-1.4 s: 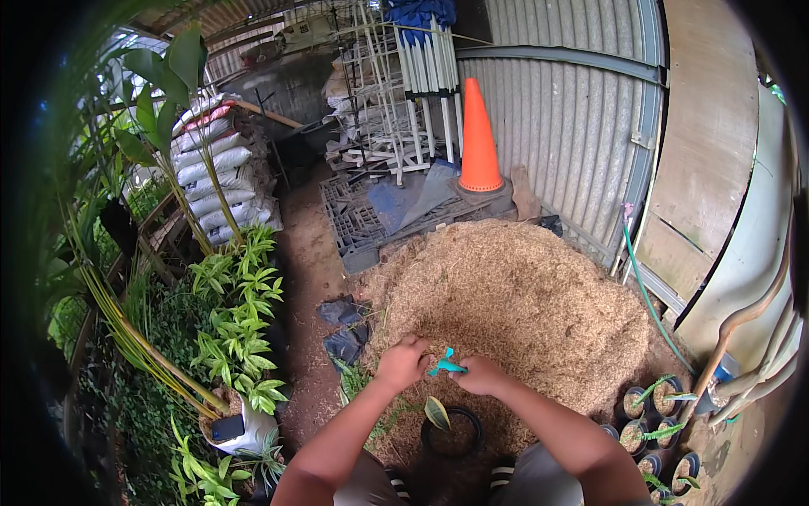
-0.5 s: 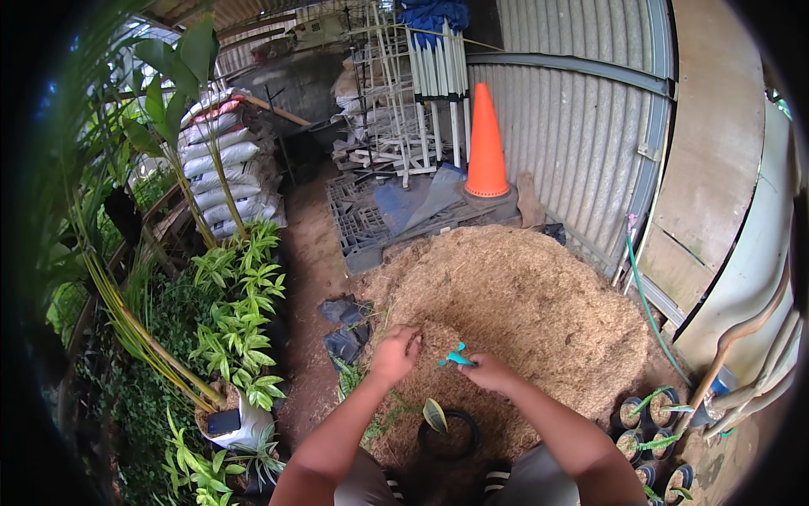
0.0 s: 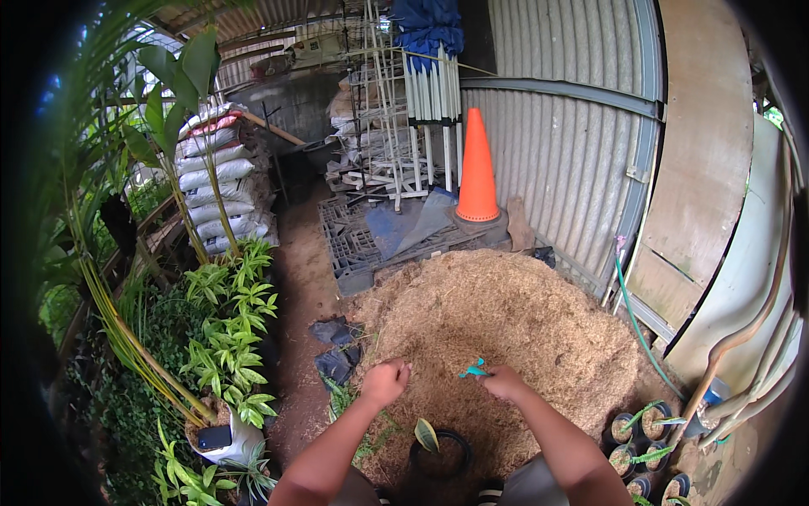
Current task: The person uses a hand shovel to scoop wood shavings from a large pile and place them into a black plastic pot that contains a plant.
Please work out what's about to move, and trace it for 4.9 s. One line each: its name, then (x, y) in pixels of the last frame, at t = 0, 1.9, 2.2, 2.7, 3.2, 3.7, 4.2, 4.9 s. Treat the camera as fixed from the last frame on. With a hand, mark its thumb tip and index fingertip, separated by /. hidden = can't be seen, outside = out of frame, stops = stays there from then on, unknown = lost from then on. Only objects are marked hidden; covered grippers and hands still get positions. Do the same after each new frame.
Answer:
teal hand shovel: (473, 369) (433, 396) (439, 386) (444, 374) (434, 392) stops
left hand: (408, 370)/(401, 372) (420, 375)/(414, 371) (394, 357)/(383, 349) (395, 379)/(390, 375) (432, 381)/(431, 364) (398, 360)/(393, 353) (388, 353)/(377, 341) (396, 356)/(384, 345)
right hand: (478, 378)/(485, 385) (447, 405)/(458, 404) (452, 395)/(462, 397) (455, 386)/(469, 392) (447, 401)/(457, 400) stops

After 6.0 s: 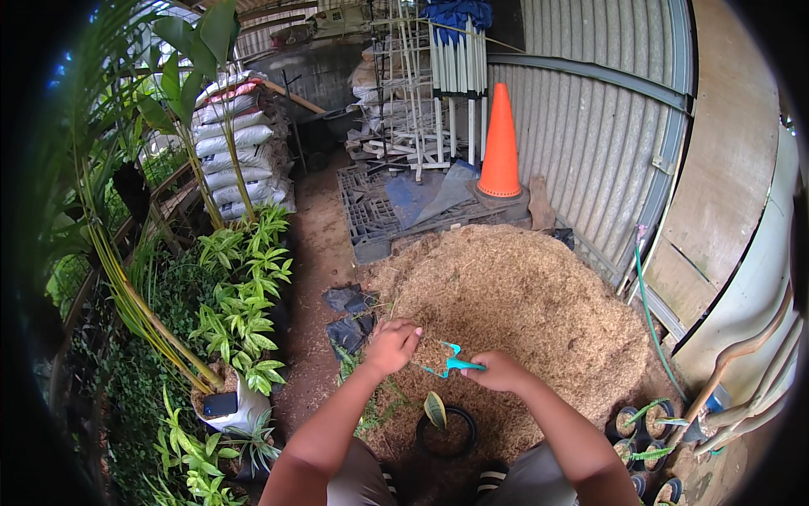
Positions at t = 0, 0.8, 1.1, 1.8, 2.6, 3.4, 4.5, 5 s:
teal hand shovel: hidden (453, 357) (454, 357) (452, 357) (452, 354) (456, 348) (493, 357) (485, 397)
left hand: (418, 335)/(416, 329) (427, 345)/(426, 337) (427, 347)/(426, 337) (432, 351)/(436, 341) (421, 340)/(419, 337) (417, 347)/(409, 344) (438, 392)/(428, 387) (441, 410)/(444, 410)

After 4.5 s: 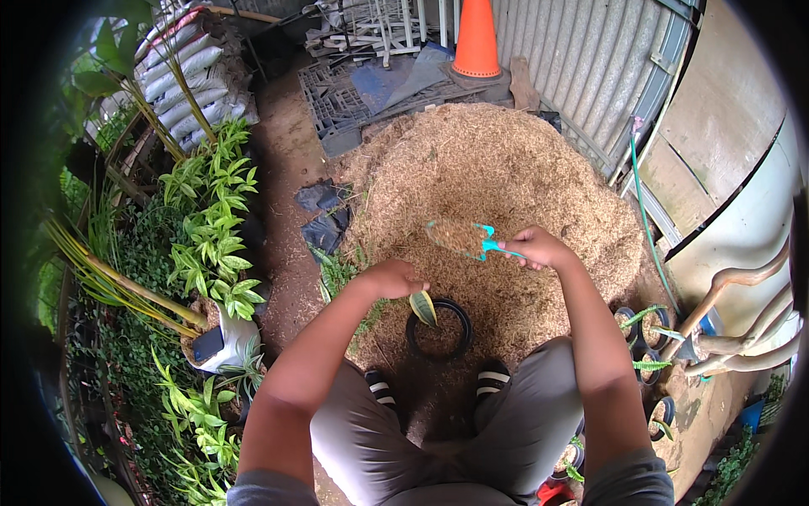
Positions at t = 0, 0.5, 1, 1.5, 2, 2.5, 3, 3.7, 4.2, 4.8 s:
teal hand shovel: (482, 243) (476, 290) (467, 296) (464, 316) (458, 324) (454, 303) (457, 304) (475, 273) (473, 279) (471, 273)
left hand: (424, 286)/(412, 282) (429, 307)/(433, 307) (434, 312)/(435, 305) (436, 316)/(433, 306) (438, 316)/(426, 310) (441, 322)/(433, 312) (439, 323)/(429, 314) (436, 324)/(427, 315) (425, 327)/(419, 316) (403, 354)/(421, 341)
right hand: (500, 247)/(511, 259) (492, 289)/(506, 285) (488, 295)/(493, 292) (477, 310)/(488, 310) (469, 315)/(481, 315) (467, 305)/(456, 302) (475, 299)/(470, 297) (493, 281)/(497, 277) (492, 276)/(496, 272) (493, 273)/(494, 269)

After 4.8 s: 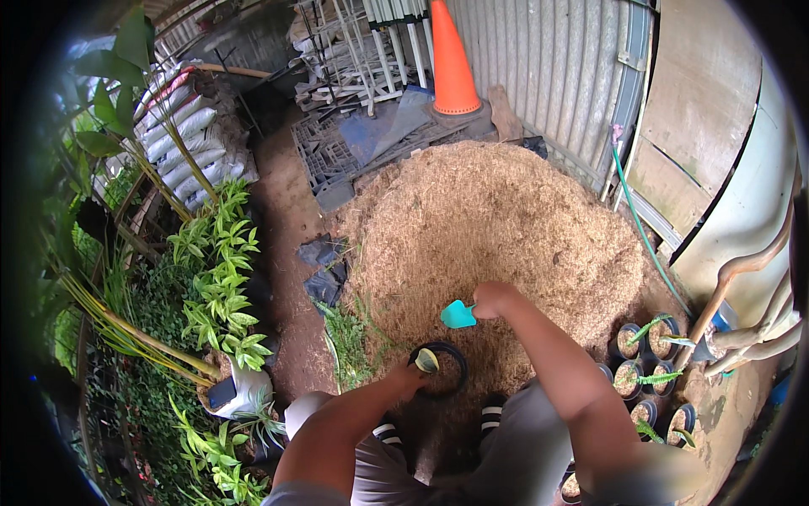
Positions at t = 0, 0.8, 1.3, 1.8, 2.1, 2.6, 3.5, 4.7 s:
teal hand shovel: (461, 314) (451, 310) (464, 308) (494, 320) (444, 277) (483, 312) (479, 259) (480, 249)
left hand: (408, 395)/(426, 381) (412, 392)/(433, 380) (415, 385)/(418, 379) (410, 328)/(419, 311) (383, 286)/(381, 277) (406, 315)/(399, 315) (399, 301)/(389, 306) (390, 302)/(386, 299)
right hand: (483, 312)/(485, 307) (475, 311)/(476, 307) (484, 306)/(492, 304) (499, 309)/(505, 315) (465, 280)/(471, 294) (501, 309)/(505, 314) (498, 284)/(501, 290) (480, 258)/(487, 260)

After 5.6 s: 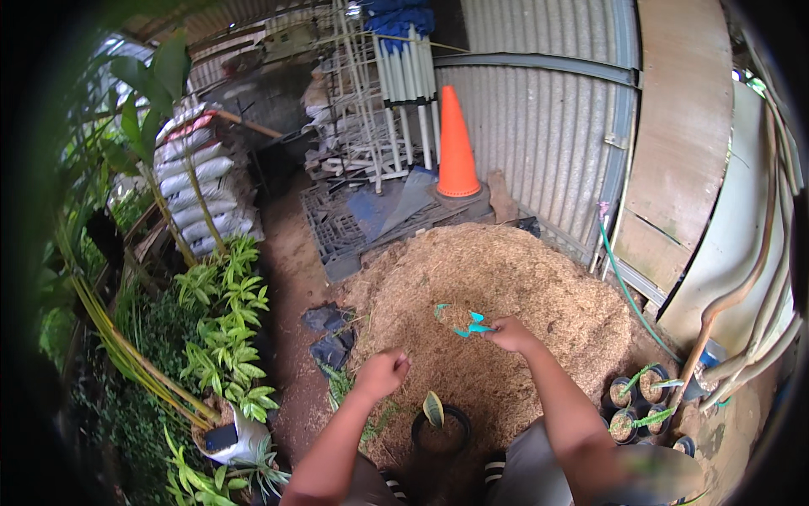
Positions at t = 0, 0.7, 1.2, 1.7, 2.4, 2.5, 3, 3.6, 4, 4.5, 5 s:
teal hand shovel: (468, 324) (425, 367) (427, 361) (430, 358) (430, 358) (431, 358) (435, 351) (477, 354) (486, 397) (522, 317) (552, 409)
left hand: (408, 364)/(404, 363) (388, 348)/(383, 349) (401, 360)/(402, 350) (402, 357)/(403, 350) (405, 365)/(396, 361) (405, 366)/(396, 362) (382, 347)/(377, 340) (426, 361)/(419, 360) (425, 389)/(416, 372) stops
right hand: (482, 334)/(491, 336) (452, 369)/(458, 367) (451, 366)/(458, 365) (454, 362)/(461, 362) (455, 362)/(462, 361) (455, 362)/(463, 362) (459, 357)/(466, 357) (501, 355)/(511, 359) (504, 389)/(513, 386) (550, 326)/(560, 328) (560, 425)/(565, 430)

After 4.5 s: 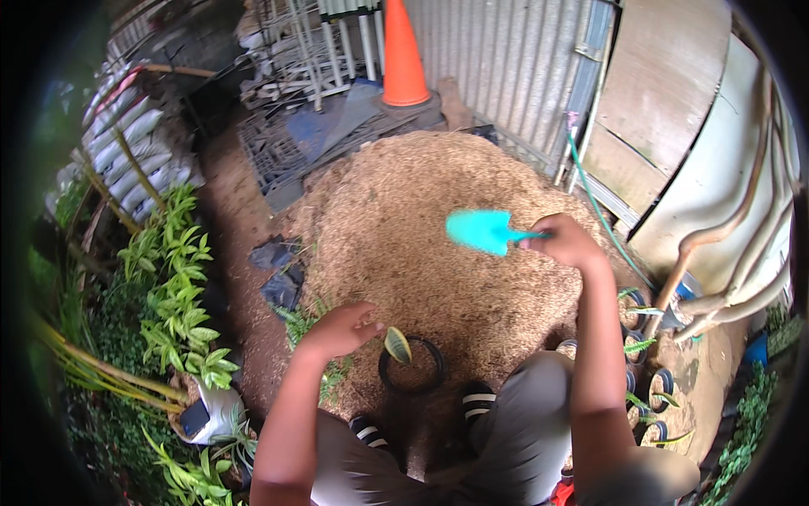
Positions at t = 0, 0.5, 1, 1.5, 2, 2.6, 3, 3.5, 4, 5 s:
teal hand shovel: (489, 233) (528, 334) (553, 329) (542, 313) (521, 308) (507, 210) (445, 214) (411, 260) (396, 278) (461, 291)
left hand: (380, 328)/(373, 309) (378, 327)/(377, 308) (396, 325)/(399, 315) (400, 322)/(401, 312) (398, 321)/(399, 311) (395, 314)/(394, 307) (381, 312)/(382, 306) (358, 293)/(358, 286) (356, 283)/(355, 272) (363, 302)/(365, 284)
right hand: (525, 244)/(535, 246) (538, 352)/(543, 357) (550, 344)/(553, 348) (538, 322)/(542, 330) (521, 317)/(521, 327) (510, 222)/(510, 237) (451, 227)/(451, 235) (425, 268)/(432, 277) (418, 286)/(427, 292) (467, 304)/(476, 305)

